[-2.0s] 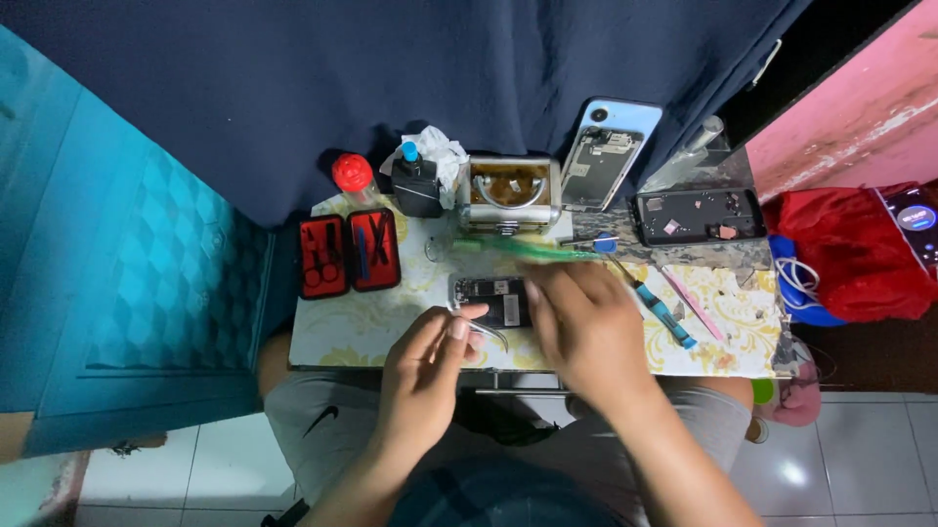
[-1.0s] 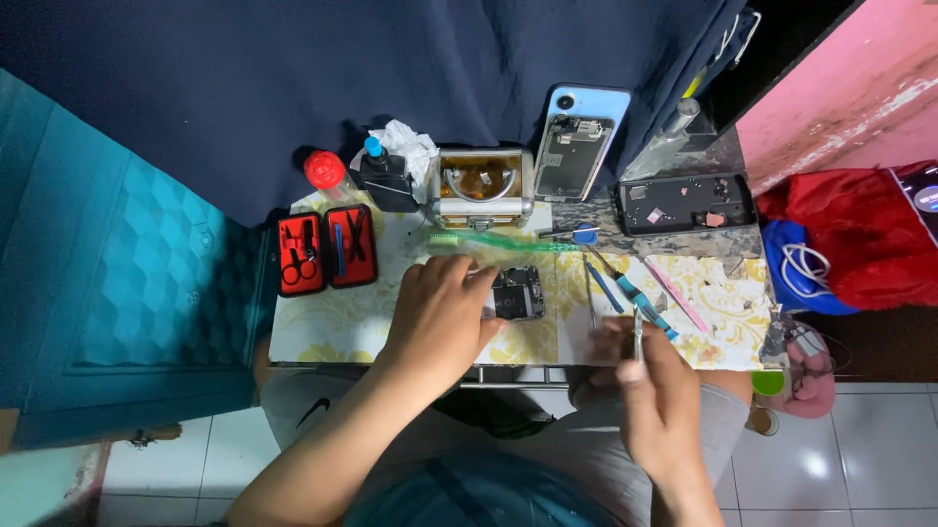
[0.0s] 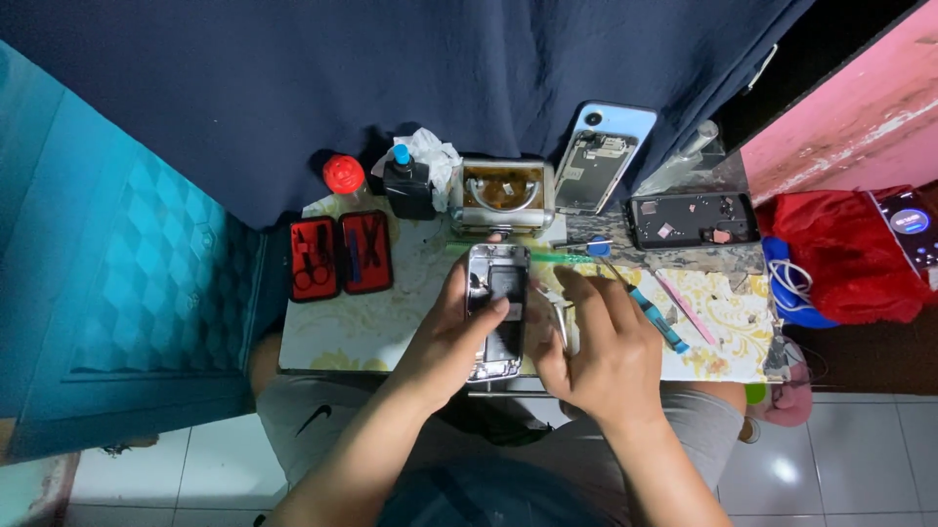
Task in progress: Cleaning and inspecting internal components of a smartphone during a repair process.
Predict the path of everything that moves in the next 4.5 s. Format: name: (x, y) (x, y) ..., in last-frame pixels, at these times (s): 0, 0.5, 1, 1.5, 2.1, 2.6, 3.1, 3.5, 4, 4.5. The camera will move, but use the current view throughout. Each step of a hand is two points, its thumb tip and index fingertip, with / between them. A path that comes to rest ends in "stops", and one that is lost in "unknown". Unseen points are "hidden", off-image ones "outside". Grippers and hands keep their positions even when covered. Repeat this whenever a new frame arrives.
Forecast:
opened smartphone with exposed battery: (497, 312) (507, 326) stops
silver nail clipper: (557, 312) (512, 313) (509, 317) (510, 319) hidden hidden (569, 305) (576, 303) (523, 309) (517, 305)
left hand: (522, 302)/(505, 238) (491, 286)/(507, 247) (489, 285)/(514, 256) (485, 287)/(510, 258) (490, 287)/(513, 258) (492, 286)/(513, 259) (494, 286)/(502, 258) (504, 290)/(507, 251) (499, 285)/(520, 257) (493, 277)/(514, 254)
right hand: (550, 323)/(559, 275) (508, 320)/(514, 284) (504, 316)/(503, 284) (508, 311)/(506, 282) (512, 315)/(510, 285) (515, 313)/(515, 286) (599, 318)/(546, 315) (598, 315)/(555, 308) (517, 310)/(521, 284) (511, 298)/(514, 279)

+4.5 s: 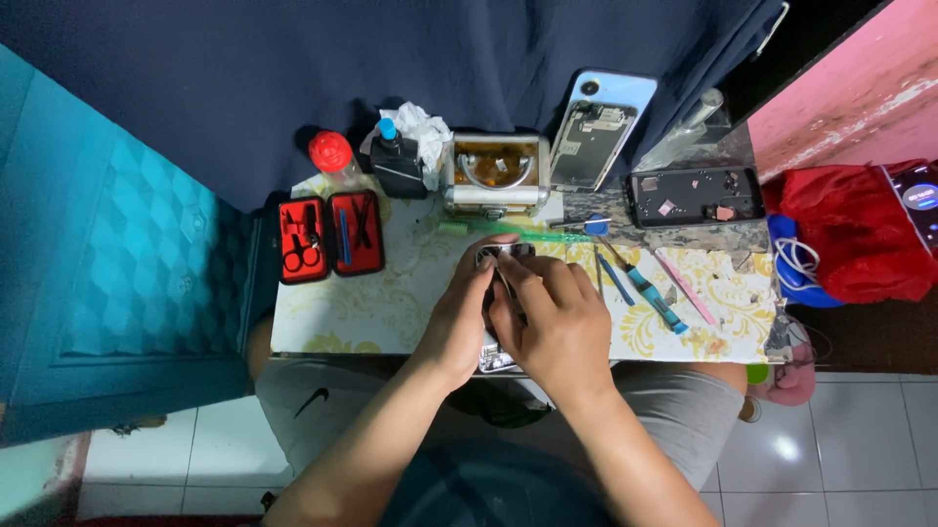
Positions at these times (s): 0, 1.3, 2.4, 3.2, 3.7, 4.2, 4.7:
opened smartphone with exposed battery: (504, 307) (498, 306) (500, 302) (500, 305) (497, 303) (489, 277) (519, 277)
silver nail clipper: (507, 287) hidden (514, 275) (525, 282) (532, 287) (588, 289) (610, 270)
left hand: (484, 259)/(506, 235) (474, 255)/(503, 234) (489, 258)/(499, 235) (492, 258)/(504, 238) (480, 256)/(487, 235) (430, 246)/(441, 213) (467, 265)/(472, 224)
right hand: (501, 280)/(504, 260) (500, 275)/(498, 265) (510, 280)/(519, 266) (508, 268)/(512, 257) (510, 283)/(538, 269) (554, 310)/(566, 274) (586, 259)/(619, 238)

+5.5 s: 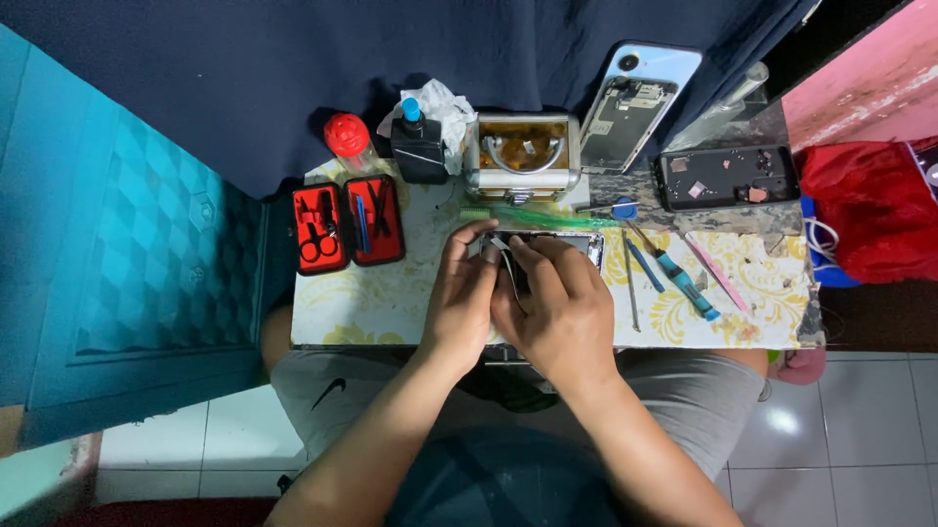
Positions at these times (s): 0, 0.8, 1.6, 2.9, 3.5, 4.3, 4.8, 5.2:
opened smartphone with exposed battery: (541, 263) (539, 260) (541, 259) (553, 254) (485, 213) (501, 218) stops
silver nail clipper: (506, 263) (506, 265) (510, 267) (640, 188) (558, 290) (538, 289) stops
left hand: (492, 253)/(495, 222) (491, 248)/(493, 220) (487, 248)/(490, 227) (532, 265)/(538, 225) (454, 216)/(496, 188) (467, 219)/(515, 197) stops
right hand: (505, 268)/(513, 246) (507, 266)/(509, 249) (510, 261)/(511, 252) (600, 205)/(639, 175) (554, 299)/(553, 268) (534, 298)/(541, 281) (530, 299)/(544, 290) (534, 297)/(551, 293)

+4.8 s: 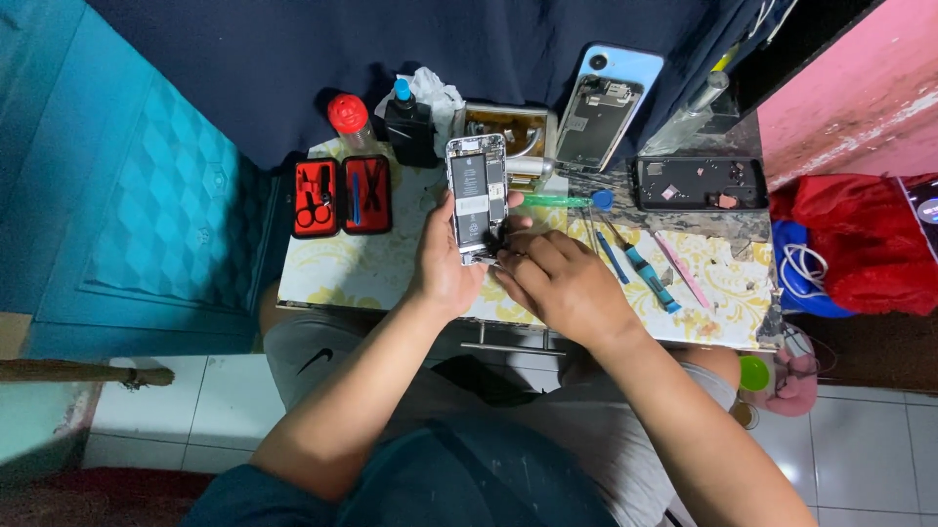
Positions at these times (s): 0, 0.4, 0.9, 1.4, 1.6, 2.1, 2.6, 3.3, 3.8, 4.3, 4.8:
silver nail clipper: (495, 262) (496, 262) (497, 263) (498, 264) (498, 264) (498, 263) (517, 266) (485, 284) (491, 287) stops
right hand: (493, 268)/(507, 262) (496, 267)/(513, 264) (500, 266)/(514, 267) (501, 268)/(515, 266) (502, 268)/(514, 266) (504, 267)/(515, 264) (506, 271)/(523, 261) (478, 288)/(490, 270) stops

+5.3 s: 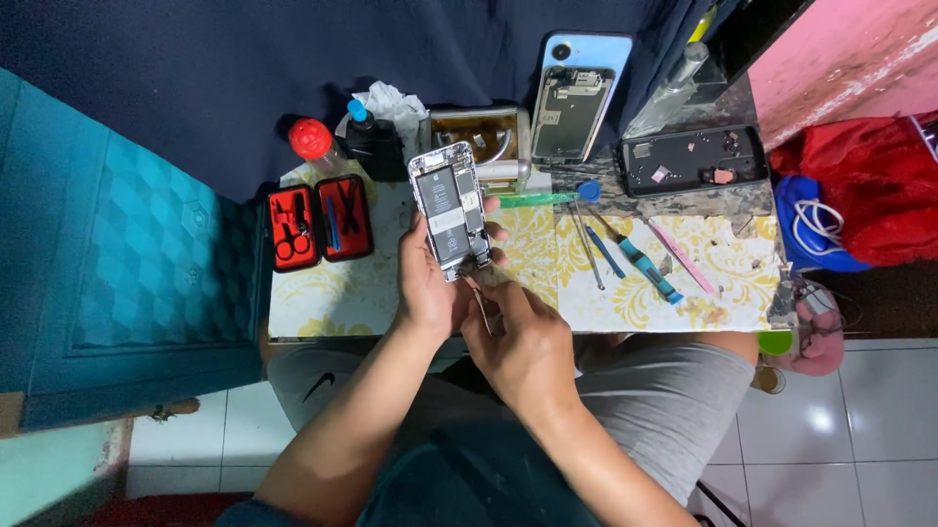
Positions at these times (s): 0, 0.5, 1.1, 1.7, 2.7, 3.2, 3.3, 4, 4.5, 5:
opened smartphone with exposed battery: (450, 211) (451, 211) (449, 210) (452, 213) (456, 214) (457, 214) (457, 214) (501, 262) (504, 255) (489, 252)
silver nail clipper: (481, 306) (481, 306) (485, 291) (546, 285) (478, 281) (480, 281) (480, 281) (603, 279) (601, 281) (524, 304)
left hand: (424, 220)/(454, 187) (423, 218)/(457, 188) (421, 220)/(454, 186) (420, 220)/(465, 190) (427, 227)/(451, 191) (428, 226)/(448, 191) (427, 227)/(447, 190) (502, 248)/(505, 235) (519, 282)/(507, 225) (523, 296)/(521, 284)
right hand: (475, 302)/(482, 294) (472, 300)/(482, 294) (480, 309)/(490, 293) (537, 290)/(556, 278) (484, 286)/(492, 282) (487, 287)/(494, 283) (487, 287)/(492, 283) (599, 288)/(616, 275) (598, 297)/(617, 281) (527, 306)/(534, 299)

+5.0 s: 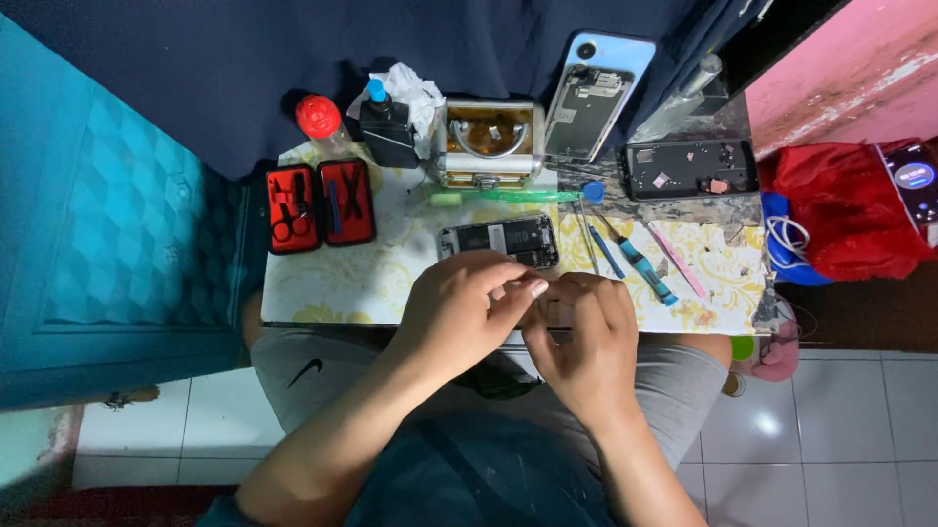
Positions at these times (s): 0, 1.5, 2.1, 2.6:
left hand: (536, 288)/(531, 277) (516, 293)/(516, 278) (531, 344)/(536, 291) (505, 324)/(519, 307)
right hand: (536, 298)/(545, 292) (528, 307)/(548, 317) (538, 301)/(533, 297) (569, 276)/(557, 287)

